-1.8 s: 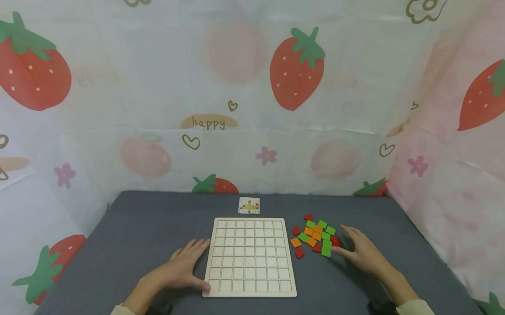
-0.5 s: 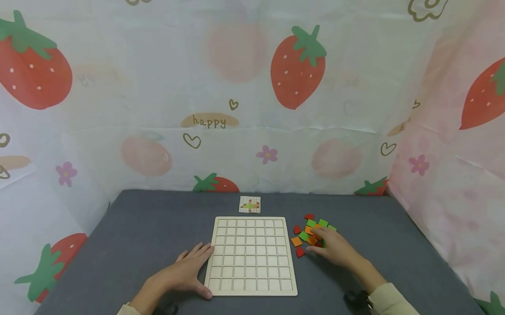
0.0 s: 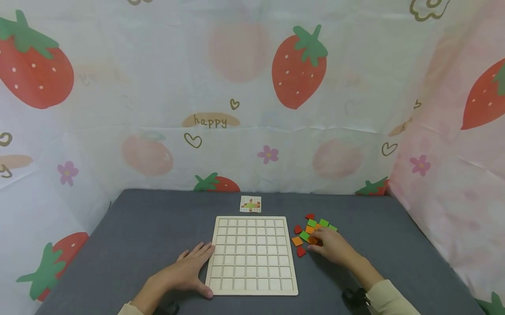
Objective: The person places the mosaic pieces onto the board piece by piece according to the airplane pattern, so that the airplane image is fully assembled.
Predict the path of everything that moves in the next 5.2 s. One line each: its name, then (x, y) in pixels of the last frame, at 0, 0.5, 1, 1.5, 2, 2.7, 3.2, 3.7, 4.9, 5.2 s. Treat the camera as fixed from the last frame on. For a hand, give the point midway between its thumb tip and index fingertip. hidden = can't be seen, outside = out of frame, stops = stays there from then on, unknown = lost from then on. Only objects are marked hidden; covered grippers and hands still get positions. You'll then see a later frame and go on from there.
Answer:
orange square mosaic tile: (312, 241) (312, 241) (312, 240) (310, 239) (304, 239) (294, 241) (288, 244) (282, 249) stops
right hand: (301, 239) (303, 240) (302, 240) (302, 235) (297, 236) (287, 237) (281, 239) (275, 244) stops

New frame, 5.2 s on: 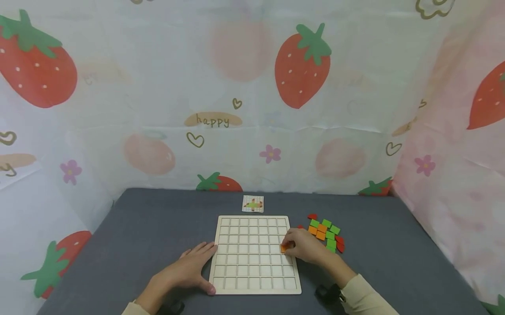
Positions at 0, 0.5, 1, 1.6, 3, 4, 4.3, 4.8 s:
right hand: (277, 244) (283, 236) (295, 227) (309, 221) (328, 234) stops

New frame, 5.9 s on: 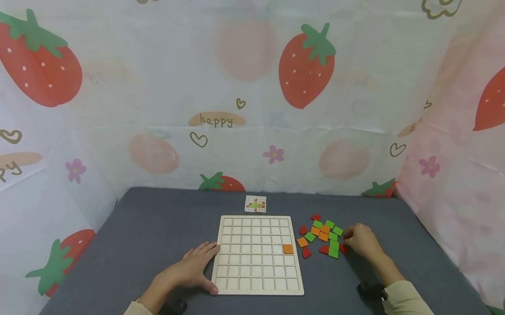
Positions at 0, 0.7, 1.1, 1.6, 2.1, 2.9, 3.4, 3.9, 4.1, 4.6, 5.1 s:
red quarter-circle mosaic tile: (346, 238) (346, 238) (342, 235) (333, 232) (322, 231) (311, 230) (304, 231) (296, 233) (293, 235) (287, 238) (286, 239)
right hand: (335, 234) (334, 235) (330, 232) (321, 229) (312, 228) (301, 226) (294, 227) (288, 229) (285, 231) (279, 234) (278, 234)

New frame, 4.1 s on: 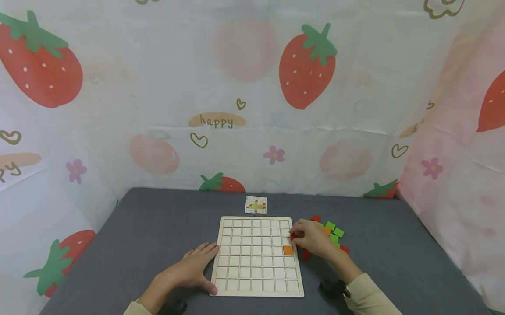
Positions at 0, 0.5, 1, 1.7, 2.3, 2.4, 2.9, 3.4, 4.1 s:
right hand: (285, 232) (279, 236) (278, 235) (278, 234) (289, 229) (291, 228) (306, 224) (314, 225) (318, 228)

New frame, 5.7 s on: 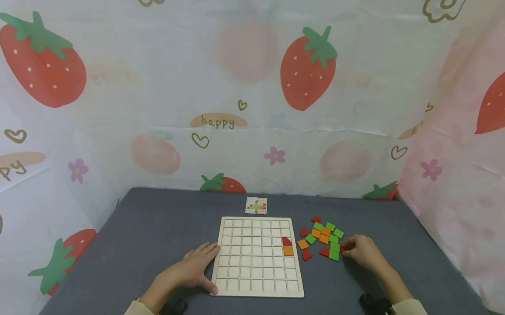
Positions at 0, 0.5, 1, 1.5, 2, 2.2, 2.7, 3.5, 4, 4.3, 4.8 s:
red quarter-circle mosaic tile: (344, 250) (345, 250) (346, 249) (348, 248) (347, 248) (347, 248) (344, 246) (337, 243) (332, 241) (329, 241) (324, 241)
right hand: (333, 245) (333, 244) (334, 245) (335, 246) (334, 247) (334, 246) (330, 244) (324, 238) (321, 238) (318, 237) (313, 237)

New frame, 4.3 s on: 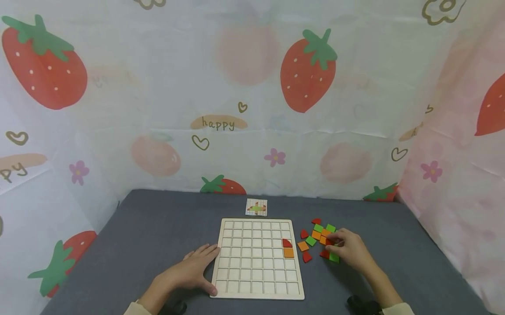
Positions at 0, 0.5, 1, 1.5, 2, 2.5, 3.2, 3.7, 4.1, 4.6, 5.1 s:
red quarter-circle mosaic tile: (329, 242) (324, 243) (316, 245) (307, 248) (302, 252) (296, 255) (289, 258) (289, 261) stops
right hand: (318, 238) (314, 238) (306, 239) (297, 243) (291, 246) (286, 249) (280, 254) (279, 256) (280, 257) (281, 257) (289, 246)

